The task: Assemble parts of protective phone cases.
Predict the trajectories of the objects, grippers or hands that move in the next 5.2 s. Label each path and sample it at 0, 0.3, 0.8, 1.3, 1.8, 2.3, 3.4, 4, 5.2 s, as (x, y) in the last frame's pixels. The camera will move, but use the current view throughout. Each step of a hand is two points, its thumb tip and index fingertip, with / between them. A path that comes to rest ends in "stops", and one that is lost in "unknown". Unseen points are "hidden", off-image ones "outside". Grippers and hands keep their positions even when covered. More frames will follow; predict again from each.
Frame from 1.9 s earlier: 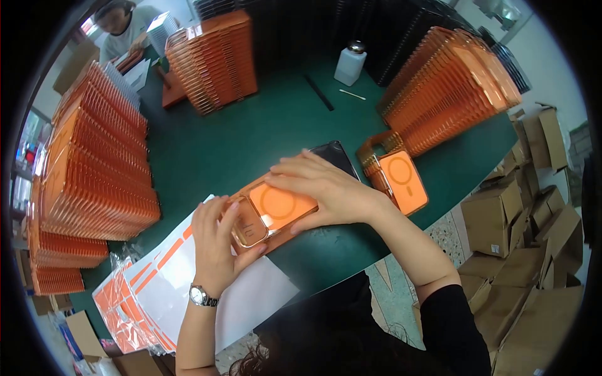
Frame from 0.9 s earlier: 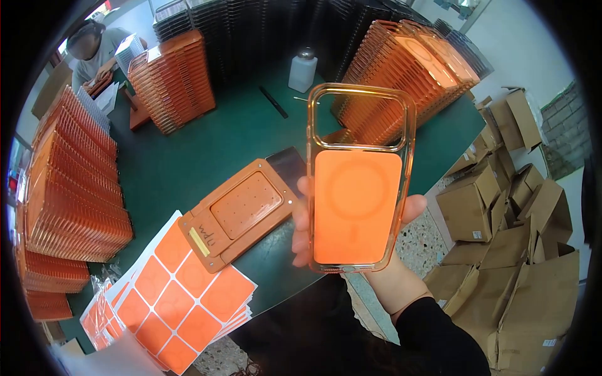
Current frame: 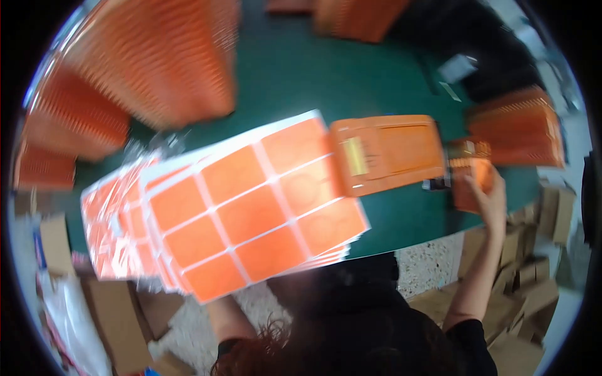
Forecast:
clear orange phone case: hidden hidden hidden hidden hidden hidden outside (362, 121) (397, 148)
sheet of orange stickers: (252, 211) (253, 213) (250, 219) (251, 230) (250, 228) (246, 224) (235, 227) stops
orange adhesive liner: (331, 226) (338, 222) (327, 240) (326, 249) (326, 250) (389, 179) (393, 151) (400, 152) (406, 148)
orange adhesive liner: (311, 186) (316, 183) (316, 207) stops
orange adhesive liner: (295, 146) (295, 144) (294, 169) stops
orange adhesive liner: (270, 254) (290, 246) (264, 267) stops
left hand: (215, 261)/(201, 248) (222, 284)/(210, 277) (307, 276)/(312, 268) (308, 278)/(313, 273) (306, 275)/(308, 273) (293, 278)/(301, 279) outside (326, 149)/(321, 146) (345, 183)/(343, 120)
right hand: (470, 178)/(490, 165) (470, 180)/(482, 160) (328, 259)/(321, 245) (329, 272)/(318, 262) (324, 276)/(317, 268) (414, 158)/(414, 151) (394, 151)/(393, 136) (433, 137)/(425, 130) (408, 173)/(420, 119)

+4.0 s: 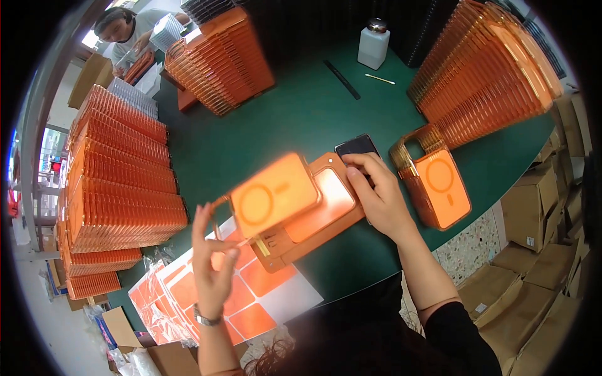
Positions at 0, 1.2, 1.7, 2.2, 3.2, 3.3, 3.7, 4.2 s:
clear orange phone case: (265, 200) (303, 213) (363, 149) (443, 165) (446, 179) stops
orange adhesive liner: (320, 207) (317, 206) (378, 156) hidden hidden hidden hidden hidden
orange adhesive liner: (265, 276) (265, 276) (265, 276) (265, 276) (265, 276) (259, 287) (257, 285) (237, 284)
left hand: (237, 246)/(233, 244) (280, 253)/(245, 212) (254, 257)/(179, 216) (288, 262)/(246, 226) (285, 323)/(282, 309) (285, 322)/(280, 309) (288, 323)/(279, 309) (289, 320)/(275, 306)
right hand: (354, 170)/(350, 161) (335, 225)/(321, 166) (359, 191)/(387, 122) (426, 180)/(462, 162) (291, 294)/(283, 281) (286, 293)/(277, 282) (281, 297)/(277, 290) (265, 284)/(262, 283)

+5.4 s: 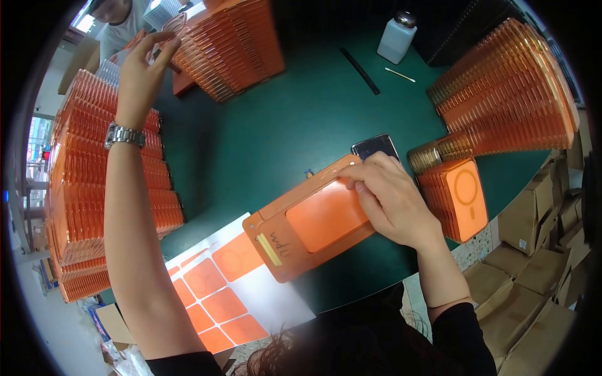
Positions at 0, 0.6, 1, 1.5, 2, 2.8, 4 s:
clear orange phone case: (214, 11) (285, 209) (317, 213) (314, 215) (309, 228) (460, 171) (517, 205)
orange adhesive liner: (327, 215) (338, 213) (328, 204) (328, 201) (319, 206) (367, 152) (350, 156)
left hand: (177, 39)/(174, 33) (260, 264)/(252, 261) (292, 261)/(262, 228) (285, 256)/(249, 218) (296, 261)/(262, 221) (271, 297)/(244, 280) (331, 161)/(351, 158)
right hand: (368, 188)/(346, 171) (376, 173)/(368, 162) (354, 160)/(353, 160) (349, 212)/(355, 153) (333, 250)/(308, 191) (442, 193)/(479, 166) (550, 222)/(493, 180)

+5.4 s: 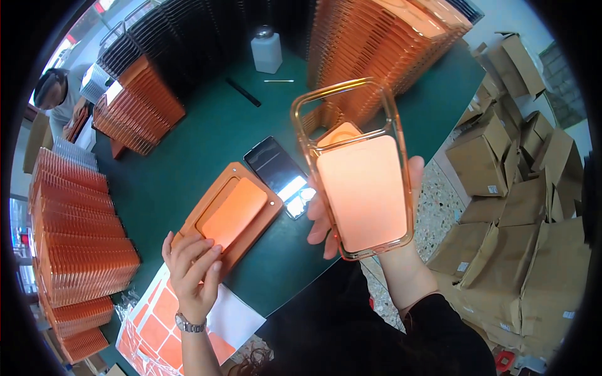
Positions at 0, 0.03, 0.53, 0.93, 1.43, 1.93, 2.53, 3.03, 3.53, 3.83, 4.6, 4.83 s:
clear orange phone case: (355, 169) (357, 168) (378, 164) (270, 194) (278, 191) (231, 205) (225, 225) (219, 237) (227, 221) (231, 222) (217, 229) (247, 149)
orange adhesive liner: (232, 213) (233, 214) (233, 212) (231, 213) (227, 215) (211, 230) (211, 230) (211, 230) (223, 217) (229, 218) (211, 225) (243, 178)
left hand: (213, 260)/(214, 250) (215, 260)/(217, 250) (227, 259)/(224, 250) (231, 265)/(224, 253) (217, 264)/(217, 247) (182, 261)/(179, 245) (231, 266)/(180, 232) (228, 270)/(178, 236) (220, 268)/(180, 235) (216, 265)/(181, 232) (219, 267)/(166, 227) (127, 314)/(60, 244)
right hand: (427, 154)/(318, 165) (428, 153)/(320, 163) (454, 164)/(330, 163) (300, 240)/(274, 171) (308, 228)/(272, 176) (257, 230)/(228, 171) (254, 232)/(209, 197) (243, 242)/(198, 212) (235, 168)/(253, 167) (240, 170)/(254, 175) (248, 252)/(208, 194) (314, 124)/(228, 150)

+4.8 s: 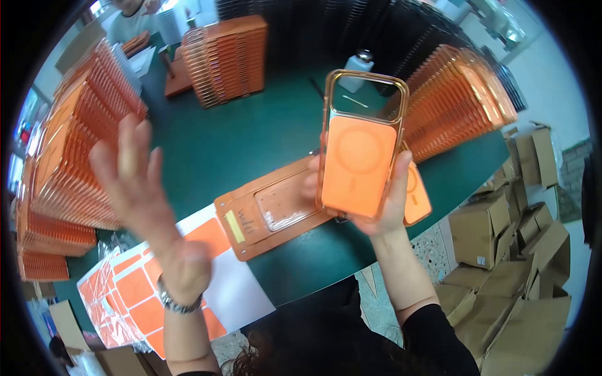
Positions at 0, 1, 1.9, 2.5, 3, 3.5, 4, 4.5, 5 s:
clear orange phone case: (362, 146) (420, 184) (407, 175) stops
clear orange phone case: hidden hidden hidden hidden hidden hidden hidden (223, 31) (230, 154)
sheet of orange stickers: (188, 291) (188, 291) (186, 300) (188, 308) (186, 309) (190, 301) stops
orange adhesive liner: (358, 166) (432, 207) hidden hidden hidden hidden hidden hidden hidden
orange adhesive liner: (209, 238) (209, 238) (195, 258) (202, 266) (173, 258) (273, 185) (279, 206) (291, 196) (291, 196)
left hand: (201, 257)/(99, 139) (199, 286)/(171, 263) (218, 289)/(190, 267) (230, 299)/(185, 278) (227, 300)/(181, 280) (197, 268)/(172, 239) (182, 116)/(164, 88) (193, 50)/(191, 42) (193, 209)/(193, 209)
right hand: (418, 150)/(324, 139) (487, 214)/(383, 161) (399, 181)/(421, 150) (235, 277)/(230, 267) (210, 254)/(208, 248) (293, 160)/(287, 155) (284, 185)/(285, 181) (345, 179)/(340, 169) (339, 181)/(334, 174)

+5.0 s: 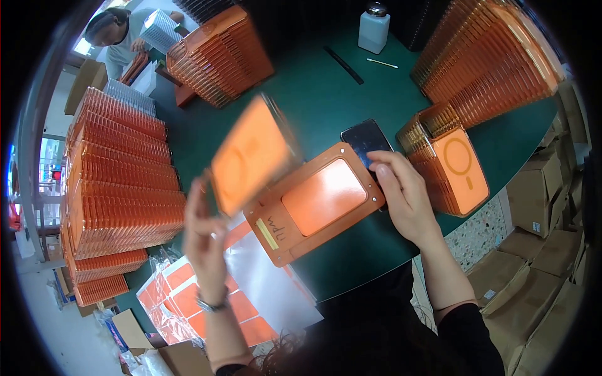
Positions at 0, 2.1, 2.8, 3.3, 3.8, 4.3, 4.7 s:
clear orange phone case: (249, 160) (448, 149) (464, 162) stops
orange adhesive liner: (256, 331) (256, 331) (256, 331) (255, 324) (324, 222) (325, 198) (326, 199)
left hand: (222, 225)/(224, 222) (212, 274)/(181, 255) (225, 260)/(221, 246) (226, 264)/(221, 249) (217, 265)/(214, 250) (175, 92)/(165, 75) (183, 60)/(180, 56)
right hand: (380, 169)/(374, 160) (434, 158)/(471, 138) (262, 315)/(257, 312) (256, 321)/(253, 319) (352, 235)/(341, 230) (353, 226)/(343, 220) (337, 226)/(341, 224)

